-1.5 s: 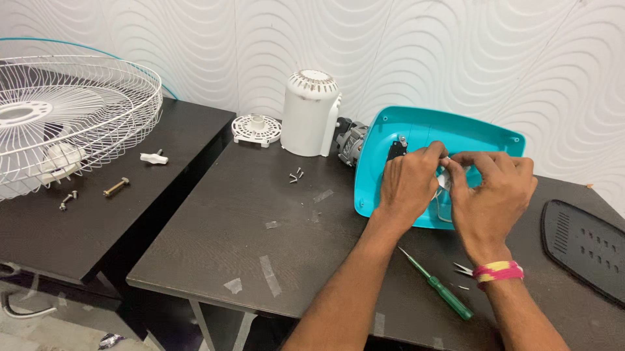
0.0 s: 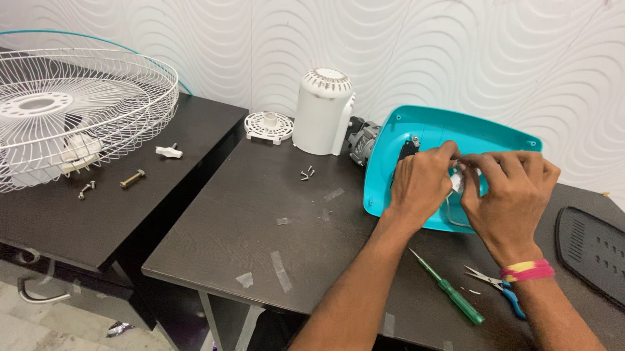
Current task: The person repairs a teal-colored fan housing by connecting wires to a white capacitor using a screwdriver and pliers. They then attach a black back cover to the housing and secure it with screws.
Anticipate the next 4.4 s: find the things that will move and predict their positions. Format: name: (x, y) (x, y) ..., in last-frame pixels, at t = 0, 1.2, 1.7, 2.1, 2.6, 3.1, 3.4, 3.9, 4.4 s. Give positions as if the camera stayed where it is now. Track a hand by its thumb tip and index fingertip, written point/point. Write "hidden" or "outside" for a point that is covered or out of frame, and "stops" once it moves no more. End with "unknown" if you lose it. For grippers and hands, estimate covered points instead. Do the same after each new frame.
white capacitor: (456, 180) (459, 181) (471, 173) (462, 179) (473, 174) (472, 174) (470, 173) (470, 174) (459, 177)
right hand: (470, 169)/(469, 168) (464, 166)/(470, 171) (463, 168)/(470, 169) (464, 168)/(470, 169) (461, 168)/(472, 168) (460, 169)/(469, 170) (459, 172)/(472, 168) (455, 168)/(459, 164) (319, 181)/(319, 179)

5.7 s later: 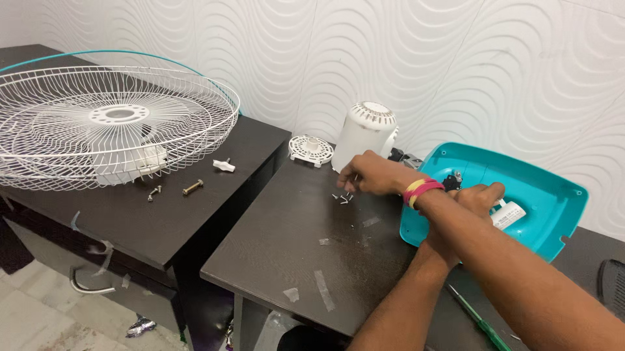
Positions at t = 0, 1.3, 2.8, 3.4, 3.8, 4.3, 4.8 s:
small silver screw: (347, 189) (536, 192) (513, 203) stops
left hand: (500, 217)/(495, 197) (493, 200)/(500, 197) (499, 201)/(501, 198) stops
right hand: (360, 184)/(341, 184) (545, 199)/(557, 188) (524, 205)/(558, 195) (526, 204)/(553, 200) (525, 204)/(549, 199) (523, 202)/(553, 199) (524, 202)/(556, 197)

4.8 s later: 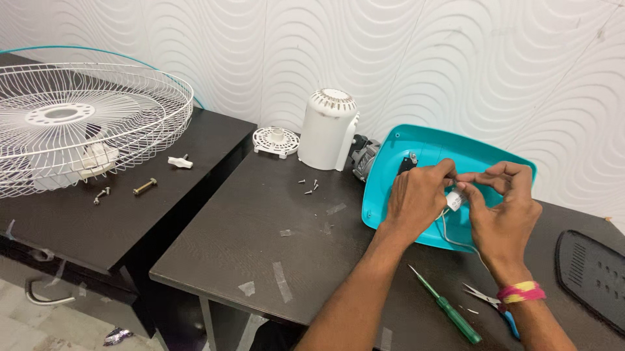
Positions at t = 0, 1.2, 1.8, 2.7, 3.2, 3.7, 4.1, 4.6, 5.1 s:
white capacitor: (454, 200) (454, 198) (454, 200) (453, 199) (451, 199) (452, 199) (466, 191) stops
right hand: (466, 180)/(493, 173) (461, 179)/(478, 174) (459, 181)/(464, 183) (450, 176)/(466, 184) (456, 181)/(467, 185) (451, 178)/(461, 178) (458, 183)/(465, 182) (454, 178)/(465, 182) (454, 183)/(463, 177)

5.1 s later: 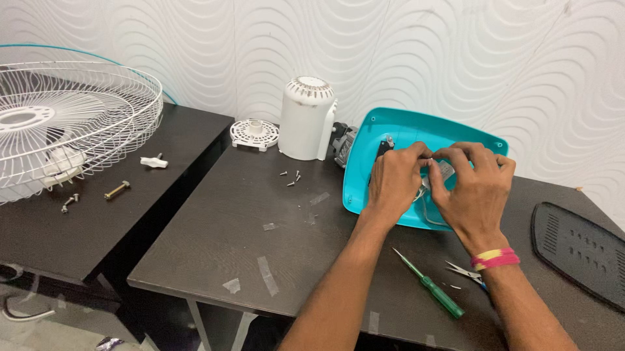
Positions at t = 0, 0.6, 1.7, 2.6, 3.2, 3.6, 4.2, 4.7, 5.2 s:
green-handled screwdriver: (428, 283) (428, 283) (503, 184) (478, 177) (471, 174) (472, 170) (463, 170) (469, 174) (464, 170)
right hand: (432, 165)/(440, 159) (429, 160)/(439, 159) (515, 194)/(519, 180) (473, 175)/(487, 173) (463, 174)/(484, 155) (458, 169)/(481, 148) (462, 171)/(477, 148) (459, 169)/(480, 158) (474, 173)/(487, 151)

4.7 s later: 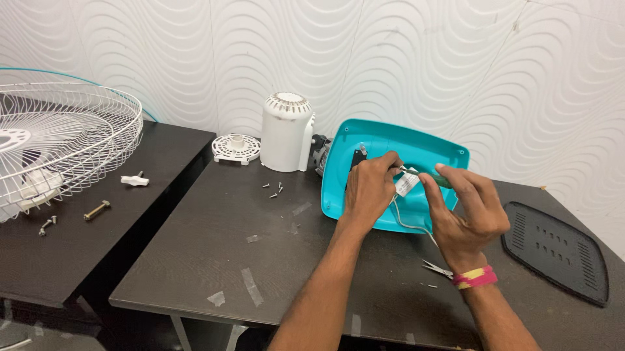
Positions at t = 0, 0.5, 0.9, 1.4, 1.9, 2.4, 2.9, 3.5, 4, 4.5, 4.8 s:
green-handled screwdriver: (434, 178) (430, 175) (430, 175) (432, 183) (426, 180) (416, 174) (426, 177) stops
right hand: (424, 174)/(442, 163) (439, 177)/(447, 157) (439, 177)/(444, 161) (421, 176)/(439, 182) (415, 183)/(428, 162) (402, 174)/(419, 150) (422, 182)/(437, 151) (411, 175)/(428, 151) (407, 172)/(423, 153) (402, 177)/(418, 153) (419, 176)/(428, 154)

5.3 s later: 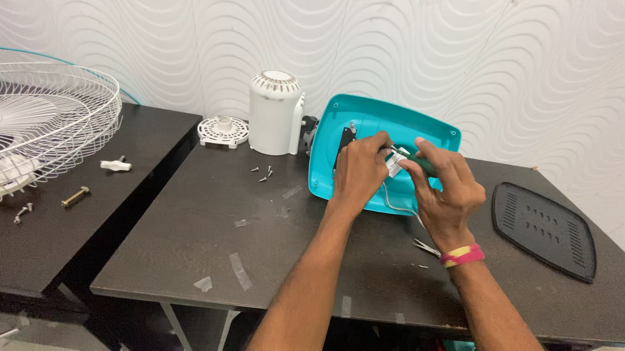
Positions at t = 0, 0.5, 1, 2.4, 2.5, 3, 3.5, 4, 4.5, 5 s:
green-handled screwdriver: (419, 162) (416, 159) (411, 159) (412, 157) (413, 158) (430, 165) (406, 156) (415, 160) (425, 163) (407, 159)
right hand: (403, 158)/(420, 143) (418, 161)/(422, 137) (395, 157)/(410, 155) (416, 158)/(418, 134) (419, 163)/(419, 136) (413, 149)/(429, 155) (406, 163)/(406, 155) (391, 174)/(398, 153) (420, 160)/(433, 149) (408, 169)/(410, 148)

